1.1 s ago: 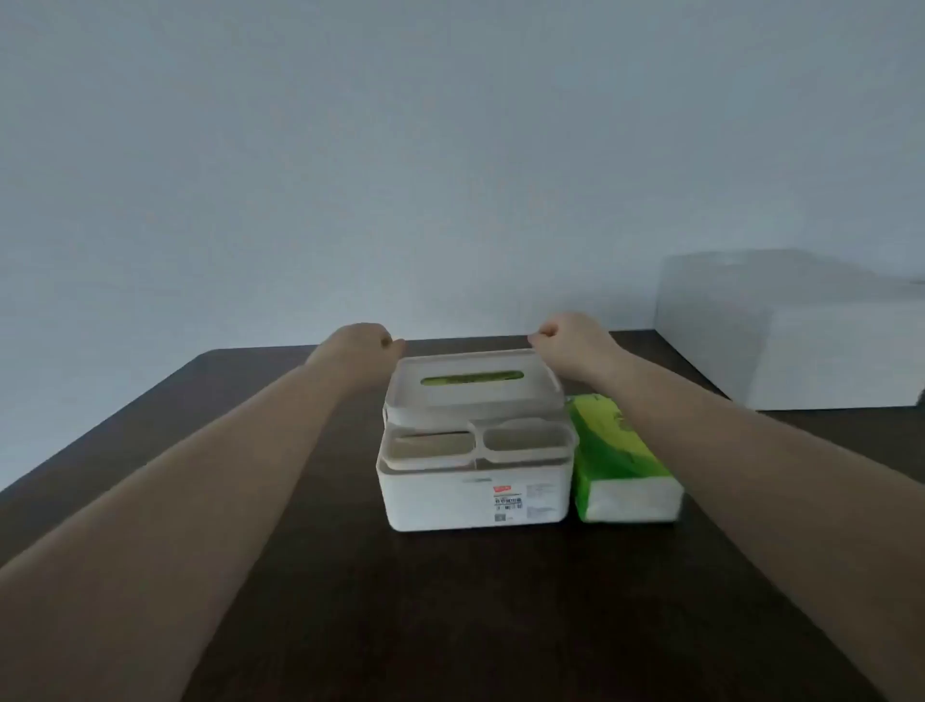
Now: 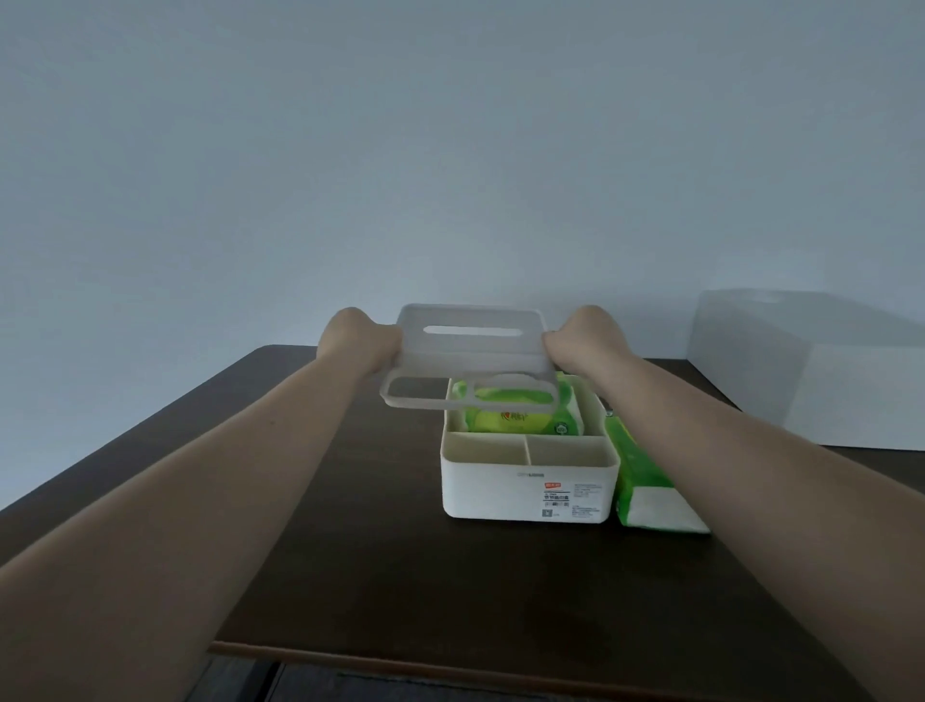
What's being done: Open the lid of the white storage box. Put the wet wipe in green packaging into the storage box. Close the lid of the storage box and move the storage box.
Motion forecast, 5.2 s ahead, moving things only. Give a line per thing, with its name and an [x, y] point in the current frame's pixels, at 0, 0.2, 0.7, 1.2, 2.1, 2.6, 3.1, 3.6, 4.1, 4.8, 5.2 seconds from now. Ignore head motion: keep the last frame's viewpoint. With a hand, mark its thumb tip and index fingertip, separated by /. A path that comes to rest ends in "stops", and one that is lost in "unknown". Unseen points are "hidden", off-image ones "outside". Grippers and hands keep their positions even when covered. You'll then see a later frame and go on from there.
white slotted lid: [471, 356] [410, 378] [348, 431] [335, 456] [370, 461] [370, 461] [370, 461] [370, 461] [370, 461] [340, 454] [340, 455]
crumpled green wipe pack: [516, 410] [516, 410] [516, 410] [516, 410] [523, 407] [516, 328] [486, 358] [485, 366] [483, 373] stops
full green wipe pack: [649, 482] [649, 482] [649, 482] [649, 482] [649, 482] [681, 481] [634, 374] [520, 353] [515, 405] [522, 398] [522, 398]
left hand: [381, 346]/[374, 351] [317, 377]/[316, 383] [259, 432]/[253, 440] [246, 449]/[238, 452] [494, 395]/[492, 378] [470, 315]/[477, 321] [444, 344]/[458, 341] [436, 376]/[435, 385] [387, 378]/[392, 391] [294, 412]/[281, 415] [257, 426]/[243, 453]
right hand: [561, 344]/[568, 353] [494, 348]/[500, 356] [418, 404]/[420, 406] [404, 432]/[404, 438] [591, 407]/[617, 408] [612, 446]/[632, 414] [597, 364]/[619, 312] [498, 377]/[464, 308] [493, 430]/[458, 385] [382, 411]/[389, 422] [381, 431]/[388, 438]

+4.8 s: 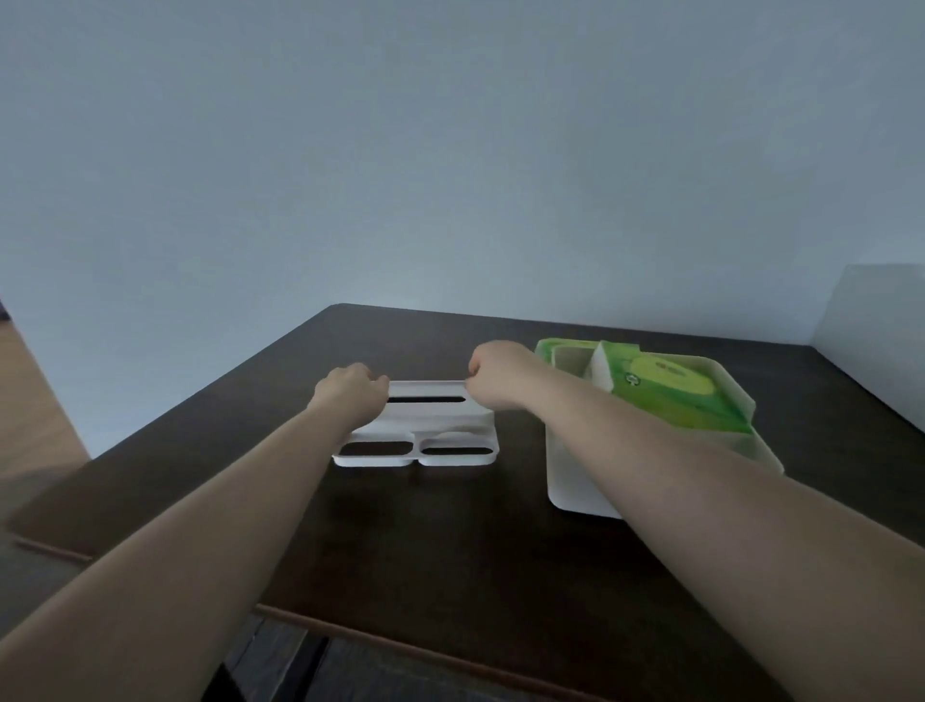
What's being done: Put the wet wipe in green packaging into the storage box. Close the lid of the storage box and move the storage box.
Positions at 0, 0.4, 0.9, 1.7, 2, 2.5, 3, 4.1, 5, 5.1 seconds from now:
white slotted lid: [419, 421] [419, 422] [455, 351] [628, 389] [624, 394] [626, 396] [621, 394] [619, 395] [699, 367] [731, 354]
white storage box: [636, 452] [636, 452] [636, 452] [636, 452] [636, 452] [636, 452] [636, 452] [652, 471] [747, 440] [780, 422]
full green wipe pack: [668, 389] [668, 389] [668, 389] [668, 389] [668, 389] [668, 389] [668, 389] [668, 389] [764, 354] [795, 337]
left hand: [380, 374]/[364, 376] [342, 386]/[329, 414] [370, 323]/[369, 338] [539, 360]/[561, 373] [538, 365]/[552, 372] [539, 374]/[550, 382] [552, 364]/[558, 355] [550, 361]/[536, 381] unknown
right hand: [479, 381]/[482, 393] [475, 403]/[478, 410] [536, 336]/[529, 345] [726, 383]/[728, 385] [752, 384]/[752, 396] [751, 390]/[750, 403] [731, 387]/[714, 400] [724, 374]/[724, 394] [854, 430]/[851, 446] [875, 411]/[871, 427]

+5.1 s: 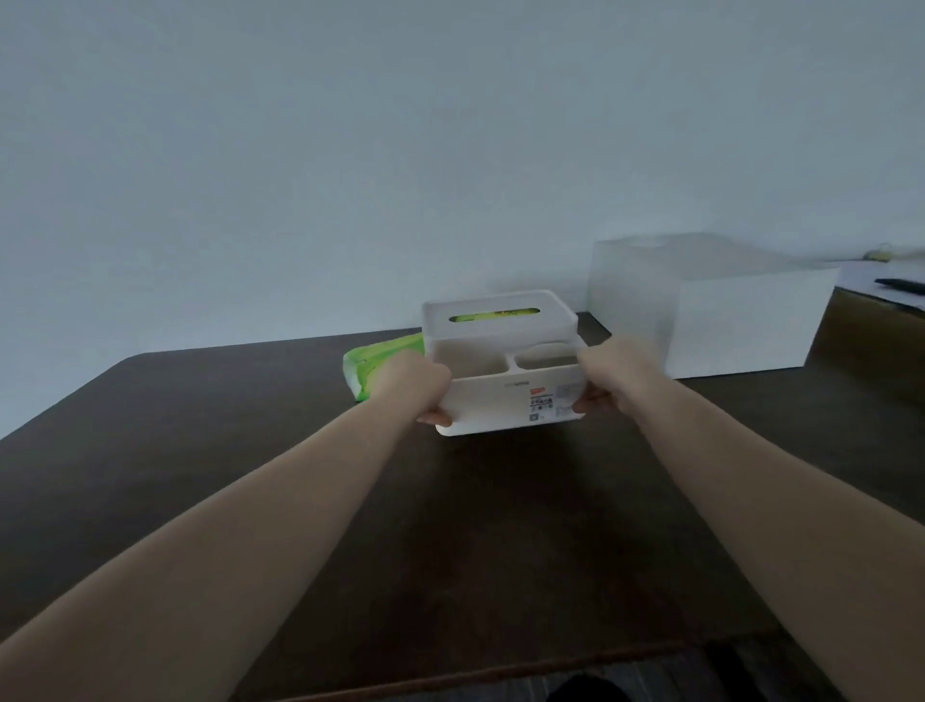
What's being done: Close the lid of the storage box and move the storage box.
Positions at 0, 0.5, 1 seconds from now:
white slotted lid: [503, 333] [560, 291] [561, 287]
white storage box: [509, 386] [562, 329] [563, 318]
full green wipe pack: [494, 314] [557, 277] [558, 276]
right hand: [584, 360]/[580, 374] [621, 318]/[616, 324] [617, 307]/[607, 318]

